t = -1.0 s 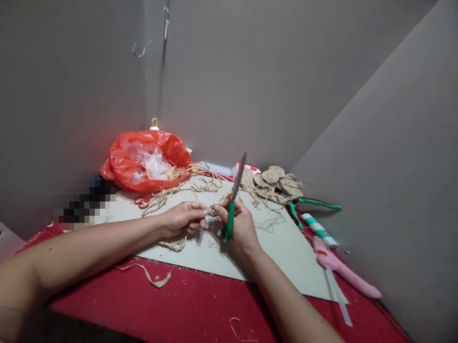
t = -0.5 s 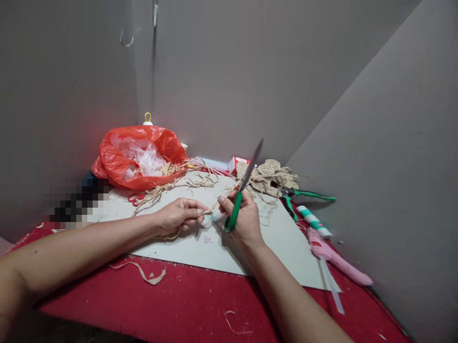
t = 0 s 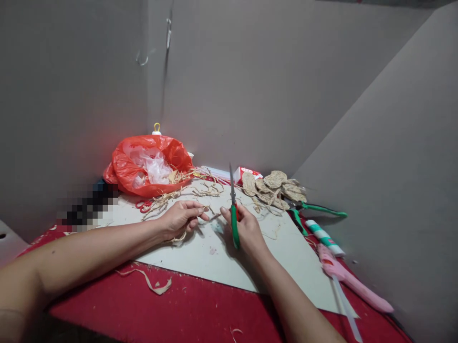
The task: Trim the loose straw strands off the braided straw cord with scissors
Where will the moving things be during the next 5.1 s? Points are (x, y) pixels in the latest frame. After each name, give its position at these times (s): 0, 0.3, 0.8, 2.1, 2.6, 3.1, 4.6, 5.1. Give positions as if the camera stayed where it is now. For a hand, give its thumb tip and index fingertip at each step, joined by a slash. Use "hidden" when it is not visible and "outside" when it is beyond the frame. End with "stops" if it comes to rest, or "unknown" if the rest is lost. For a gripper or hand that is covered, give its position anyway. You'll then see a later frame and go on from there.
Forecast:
green and orange scissors: (233, 204) (221, 212) (220, 213) (224, 212) (221, 213) (229, 211) (221, 215) (219, 216)
braided straw cord: (195, 216) (185, 213) (185, 212) (183, 211) (187, 210) (193, 206) (184, 214) (181, 212)
left hand: (206, 211)/(205, 211) (198, 201)/(198, 200) (197, 203)/(199, 201) (195, 195)/(195, 197) (200, 197)/(203, 197) (209, 213)/(208, 202) (200, 203)/(202, 203) (197, 203)/(198, 204)
right hand: (221, 211)/(229, 217) (218, 222)/(225, 216) (218, 220)/(230, 214) (220, 218)/(229, 217) (218, 221)/(227, 220) (225, 216)/(234, 217) (221, 221)/(228, 214) (217, 223)/(225, 218)

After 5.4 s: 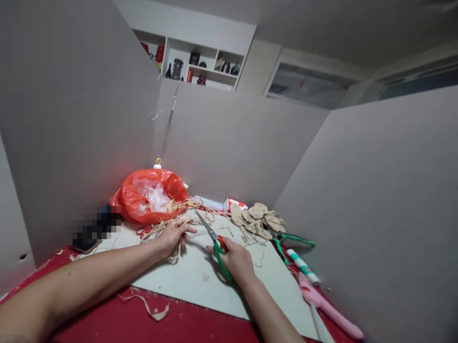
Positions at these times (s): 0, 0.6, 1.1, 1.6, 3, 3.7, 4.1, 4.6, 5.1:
green and orange scissors: (215, 241) (215, 233) (229, 229) (239, 228) (211, 242) (210, 243) (218, 237) (218, 222) (232, 226)
braided straw cord: (180, 237) (191, 249) (196, 248) (206, 255) (179, 237) (178, 238) (180, 237) (194, 241) (200, 248)
left hand: (192, 226)/(193, 226) (200, 245)/(199, 250) (205, 252)/(200, 246) (214, 253)/(212, 259) (191, 228)/(188, 233) (192, 227)/(194, 227) (193, 225)/(192, 229) (203, 237)/(201, 245) (205, 247)/(204, 252)
right hand: (214, 245)/(220, 248) (203, 239)/(208, 239) (215, 235)/(224, 237) (222, 233)/(231, 235) (210, 250)/(219, 245) (209, 249)/(217, 244) (212, 243)/(221, 247) (203, 228)/(212, 229) (215, 229)/(223, 231)

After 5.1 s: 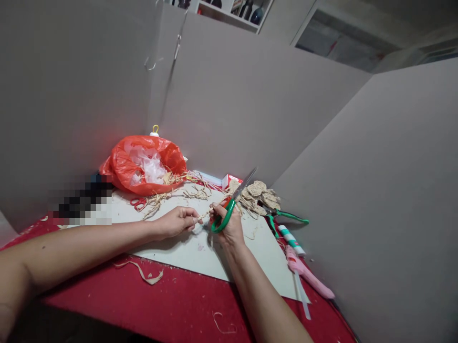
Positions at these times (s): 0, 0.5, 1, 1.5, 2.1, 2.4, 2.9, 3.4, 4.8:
green and orange scissors: (233, 200) (227, 201) (208, 209) (207, 211) (205, 211) (208, 209) (208, 212) (205, 212) (215, 194)
braided straw cord: (196, 221) (191, 216) (174, 210) (174, 209) (172, 209) (172, 207) (172, 208) hidden (179, 219)
left hand: (202, 220)/(200, 225) (200, 211)/(199, 215) (190, 199)/(188, 204) (189, 198)/(190, 199) stops
right hand: (214, 203)/(222, 205) (212, 203)/(216, 207) (203, 215)/(210, 216) (204, 217)/(213, 214) (203, 217)/(212, 212) (206, 215)/(214, 216) (203, 219)/(211, 211) (201, 219)/(210, 219) (202, 198)/(205, 203)

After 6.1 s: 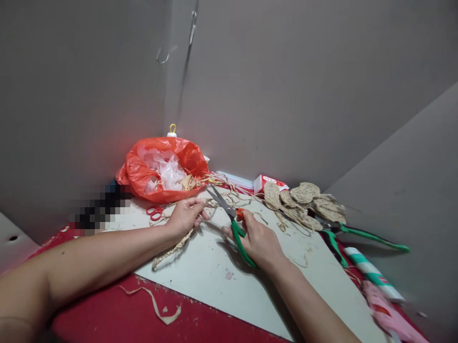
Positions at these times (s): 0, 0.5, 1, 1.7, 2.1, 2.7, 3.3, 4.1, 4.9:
green and orange scissors: (233, 217) (230, 220) (229, 221) (228, 220) (249, 211) (260, 207) (235, 218) (234, 218) (232, 220)
braided straw cord: (190, 232) (191, 230) (190, 226) (190, 225) (196, 242) (212, 236) (189, 232) stops
left hand: (208, 203)/(206, 208) (206, 204)/(204, 212) (204, 205)/(205, 211) (209, 202)/(206, 207) (226, 223)/(222, 219) (230, 234)/(228, 236) (209, 213)/(213, 208) (206, 207)/(202, 207) (209, 209)/(206, 216)
right hand: (230, 228)/(237, 219) (228, 229)/(237, 223) (228, 229)/(240, 225) (226, 227)/(237, 229) (229, 219)/(236, 220) (238, 215)/(249, 216) (232, 226)/(238, 221) stops

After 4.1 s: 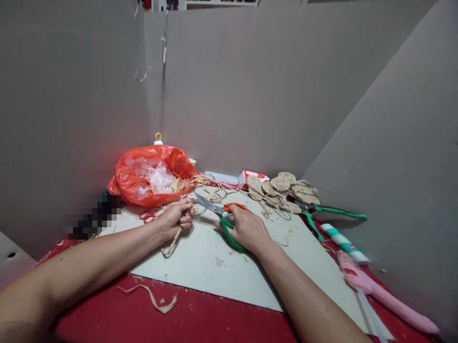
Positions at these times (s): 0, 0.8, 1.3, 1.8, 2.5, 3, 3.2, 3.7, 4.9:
left hand: (194, 205)/(189, 206) (196, 207)/(194, 214) (198, 207)/(196, 208) (198, 206)/(196, 205) (198, 209)/(196, 216) (194, 205)/(194, 203) (200, 205)/(196, 205) (193, 202)/(195, 206) (194, 201)/(193, 203)

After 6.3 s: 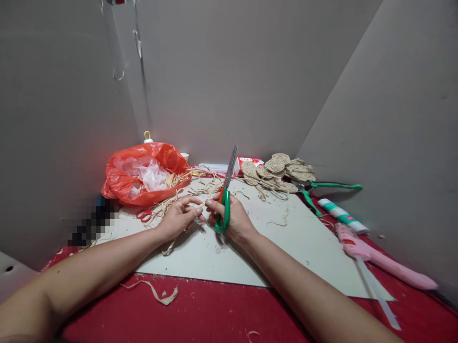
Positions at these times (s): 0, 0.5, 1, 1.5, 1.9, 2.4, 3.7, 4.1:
green and orange scissors: (225, 190) (235, 183) (224, 188) (214, 204) (214, 200) (212, 201) (225, 187) (232, 184)
braided straw cord: (183, 223) (192, 217) (185, 218) (179, 214) (177, 212) (177, 213) (183, 214) (193, 215)
left hand: (204, 209)/(203, 206) (205, 210)/(208, 212) (200, 207)/(200, 208) (190, 197)/(188, 195) (187, 195)/(185, 191) (187, 195)/(184, 191) (198, 201)/(197, 199) (205, 209)/(205, 207)
right hand: (207, 202)/(216, 199) (215, 196)/(225, 193) (211, 197)/(223, 201) (212, 212)/(220, 205) (213, 209)/(222, 201) (213, 209)/(219, 201) (210, 197)/(217, 199) (213, 197)/(224, 195)

